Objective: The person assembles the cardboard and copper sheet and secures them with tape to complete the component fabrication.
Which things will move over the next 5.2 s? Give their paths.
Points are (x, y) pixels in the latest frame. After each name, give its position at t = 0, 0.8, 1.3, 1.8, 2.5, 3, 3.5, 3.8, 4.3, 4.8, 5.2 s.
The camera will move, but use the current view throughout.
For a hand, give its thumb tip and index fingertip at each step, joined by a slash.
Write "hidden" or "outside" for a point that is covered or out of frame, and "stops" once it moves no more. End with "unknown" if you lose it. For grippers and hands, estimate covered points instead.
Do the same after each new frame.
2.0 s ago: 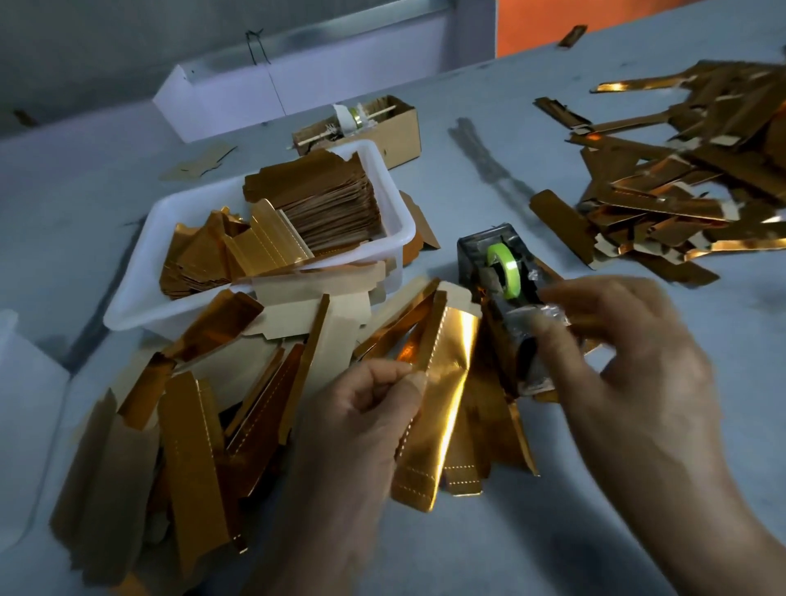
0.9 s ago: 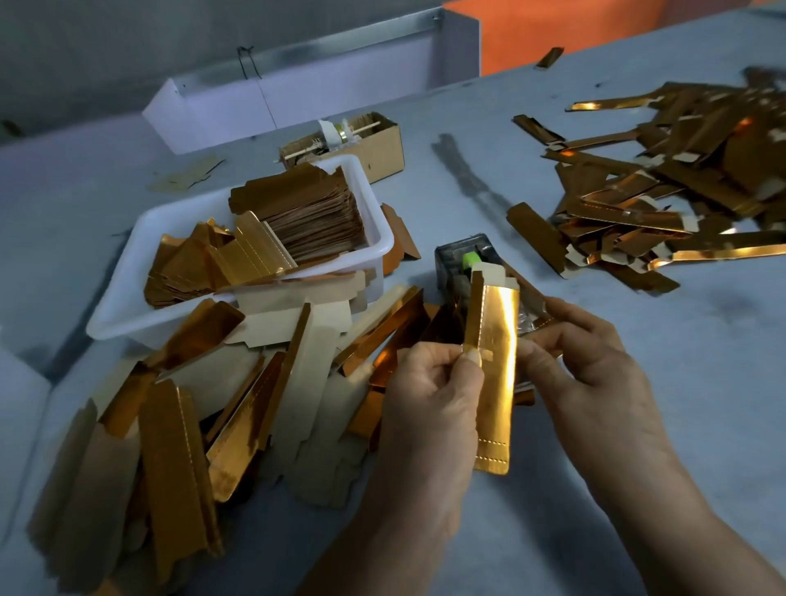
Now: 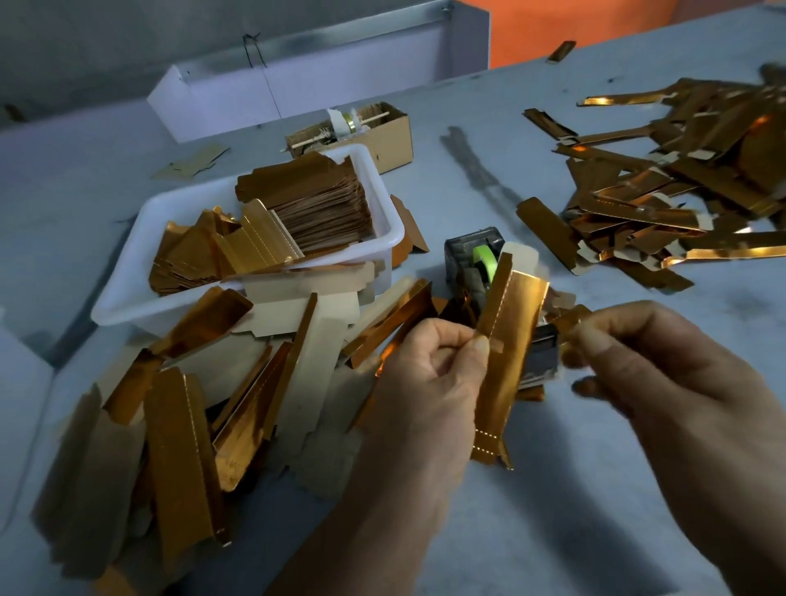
gold foil cardboard sleeve: (506, 354) (492, 405) (495, 414) (467, 386) (464, 422) (518, 329) hidden hidden hidden hidden hidden
gold foil cardboard sleeve: (307, 366) (307, 366) (307, 366) (307, 366) (307, 366) (307, 366) (356, 357) (389, 393) (406, 433) (423, 443) (443, 441)
left hand: (485, 327)/(496, 333) (483, 391)/(489, 373) (472, 383)/(488, 384) (460, 388)/(473, 391) (442, 401)/(432, 395) (329, 367)/(297, 349) (353, 357)/(348, 370) (381, 388)/(370, 388) (405, 408)/(405, 413) (418, 419)/(412, 417) (436, 416)/(432, 406)
right hand: (593, 339)/(556, 337) (485, 395)/(498, 357) (468, 391)/(498, 362) (499, 384)/(549, 368) (459, 423)/(429, 387) (515, 303)/(497, 291) (465, 376)/(444, 348) (419, 407)/(405, 411) (421, 422)/(417, 402) (428, 405)/(413, 393) (448, 388)/(427, 370)

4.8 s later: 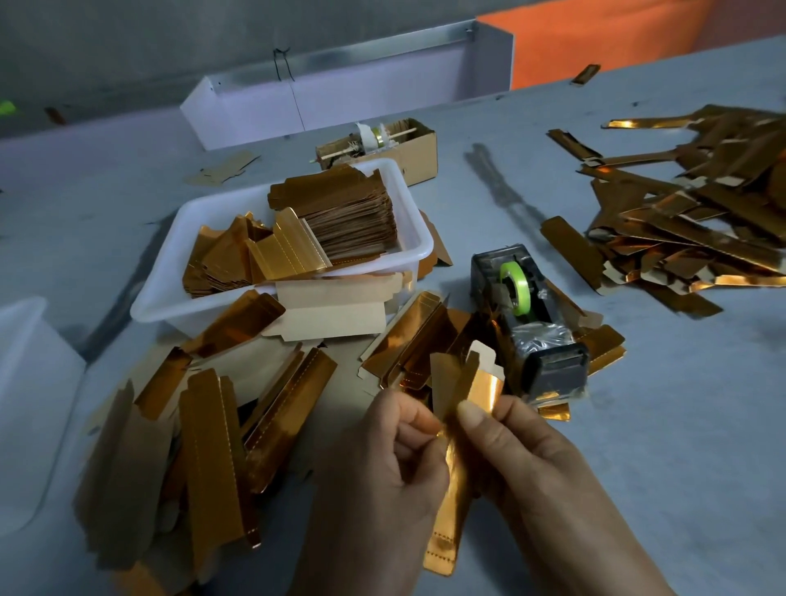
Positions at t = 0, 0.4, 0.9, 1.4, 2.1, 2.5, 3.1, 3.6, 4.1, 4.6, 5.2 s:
gold foil cardboard sleeve: (464, 455) (481, 455) (504, 402) (542, 392) (554, 376) (535, 371) (526, 409) (525, 417) (526, 398) (493, 415) (537, 439)
left hand: (447, 431)/(444, 429) (465, 429)/(461, 419) (497, 387)/(496, 390) (517, 376)/(528, 385) (539, 356)/(542, 358) (524, 354)/(525, 355) (520, 402)/(521, 388) (526, 403)/(529, 402) (509, 398)/(523, 417) (465, 406)/(473, 421) (452, 405)/(439, 403)
right hand: (462, 418)/(444, 405) (483, 401)/(459, 382) (548, 321)/(548, 339) (554, 315)/(540, 330) (551, 370)/(549, 379) (606, 353)/(597, 362) (553, 427)/(509, 375) (517, 412)/(542, 383) (495, 430)/(551, 402) (524, 434)/(559, 429) (534, 439)/(503, 417)

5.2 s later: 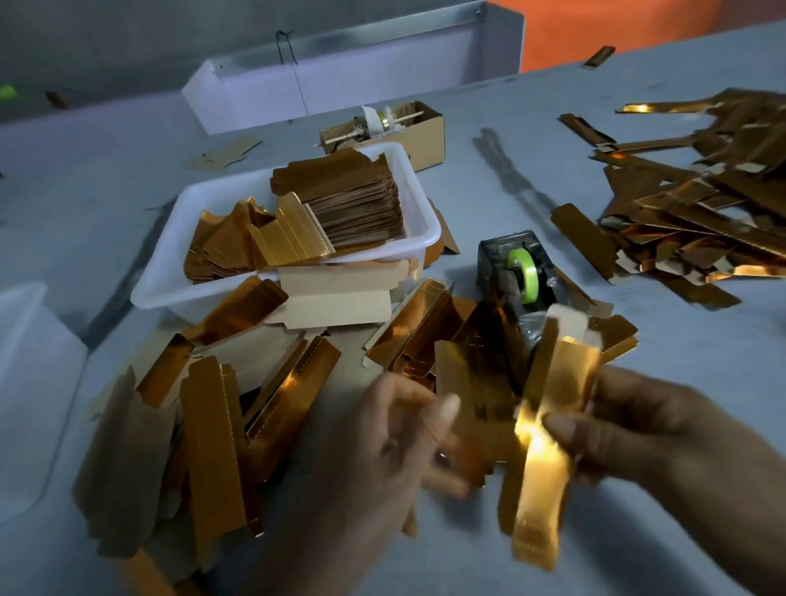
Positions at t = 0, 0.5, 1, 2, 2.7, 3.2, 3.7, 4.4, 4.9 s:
gold foil cardboard sleeve: (410, 326) (421, 307) (463, 352) (486, 375) (464, 402) (480, 419) (491, 431) (510, 428) (531, 417)
narrow folded gold cardboard piece: hidden (425, 302) (446, 349) (357, 384) stops
left hand: (461, 396)/(446, 393) (412, 356)/(395, 363) (476, 427)/(442, 421) (363, 370)/(370, 367) (428, 399)/(424, 359) (456, 413)/(463, 389) (477, 413)/(472, 406) (499, 400)/(505, 403) (506, 398)/(507, 401)
right hand: (549, 433)/(514, 409) (570, 336)/(543, 327) (465, 403)/(451, 388) (475, 386)/(497, 370) (517, 376)/(473, 348) (483, 410)/(475, 401) (504, 394)/(486, 419) (514, 384)/(488, 376) (567, 308)/(563, 322)

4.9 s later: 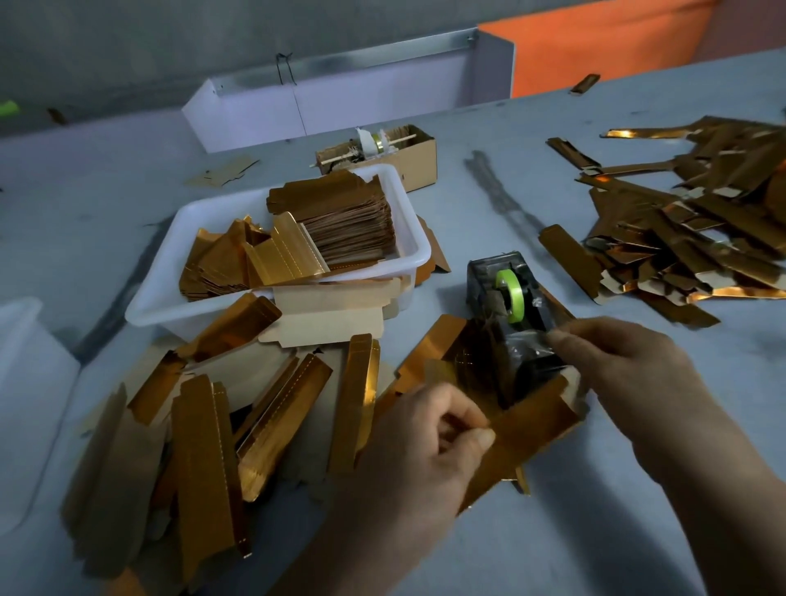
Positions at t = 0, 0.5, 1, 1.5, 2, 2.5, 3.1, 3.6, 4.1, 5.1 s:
gold foil cardboard sleeve: (516, 436) (535, 455) (535, 454) (546, 457) (494, 409) (483, 407) (488, 421) (497, 386) (496, 413) (560, 338)
left hand: (492, 417)/(492, 420) (522, 421)/(515, 432) (512, 435)/(506, 447) (505, 490)/(522, 465) (486, 384)/(485, 383) (477, 401)/(478, 383) (487, 396)/(500, 403) (483, 388)/(495, 403) (471, 418)/(491, 426) (437, 414)/(414, 385)
right hand: (551, 328)/(547, 342) (528, 336)/(531, 351) (555, 351)/(557, 375) (551, 378)/(553, 396) (673, 402)/(600, 378) (501, 415)/(461, 413) (482, 404)/(497, 335) (472, 392)/(506, 358) (473, 458)/(457, 426) (583, 348)/(548, 314)

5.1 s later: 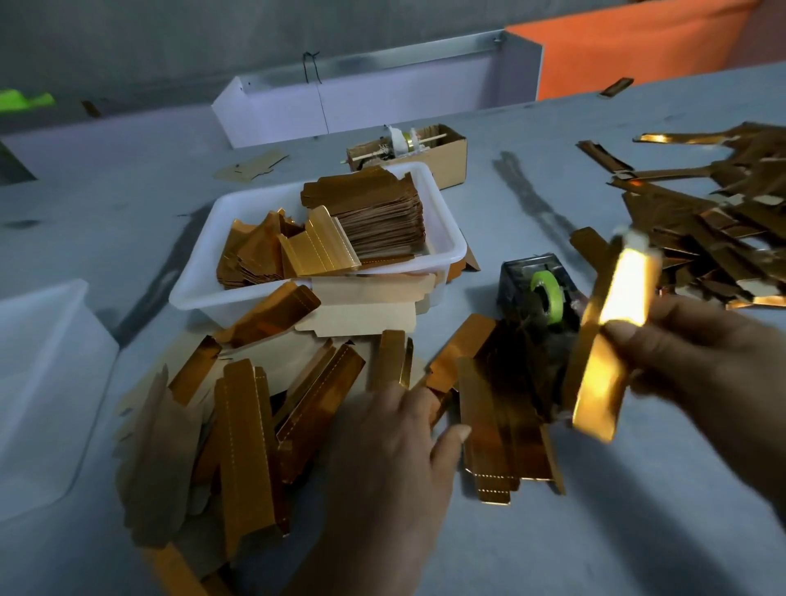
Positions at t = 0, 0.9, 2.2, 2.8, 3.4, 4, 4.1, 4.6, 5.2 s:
gold foil cardboard sleeve: (504, 420) (503, 428) (501, 432) (488, 443) (490, 441) (512, 438) (505, 445) (521, 430) (523, 452)
left hand: (477, 407)/(451, 378) (425, 402)/(462, 359) (476, 415)/(498, 424) (492, 428)/(503, 424) (495, 418)/(495, 416) (528, 457)/(540, 410) (523, 465)/(522, 401) (509, 448)/(487, 375) (533, 476)/(560, 437)
right hand: (643, 342)/(595, 311) (534, 391)/(485, 420) (513, 440)/(509, 447) (511, 447)/(485, 451) (513, 465)/(497, 457) (526, 465)/(524, 469) (521, 457)/(518, 472) (536, 450)/(525, 374) (605, 370)/(586, 362)

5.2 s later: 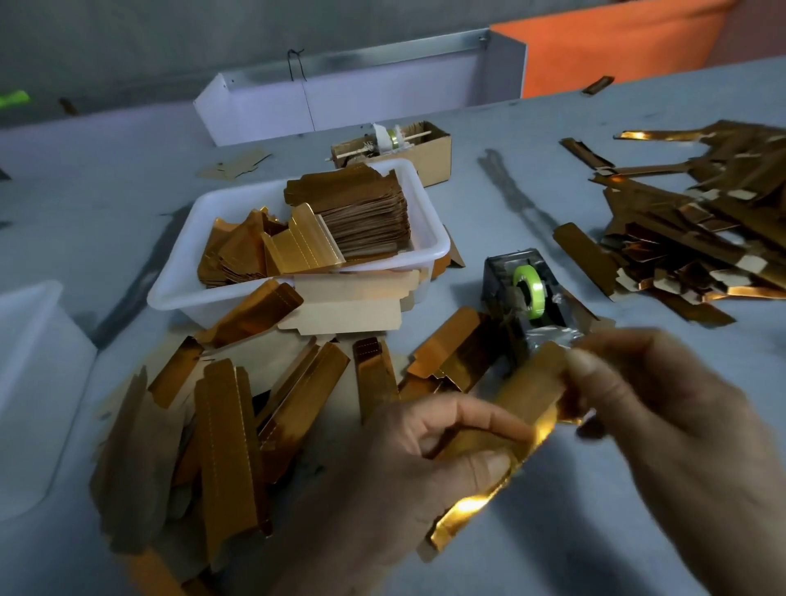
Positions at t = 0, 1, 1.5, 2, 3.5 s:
gold foil cardboard sleeve: (504, 445) (506, 378) (543, 350) (541, 354) (539, 370)
left hand: (513, 468)/(539, 428) (523, 381)/(529, 345) (563, 350)/(574, 315) (564, 356)/(580, 323) (567, 403)/(578, 369)
right hand: (581, 361)/(565, 354) (575, 328)/(568, 349) (553, 367)/(556, 384) (599, 365)/(598, 377) (545, 410)/(543, 382)

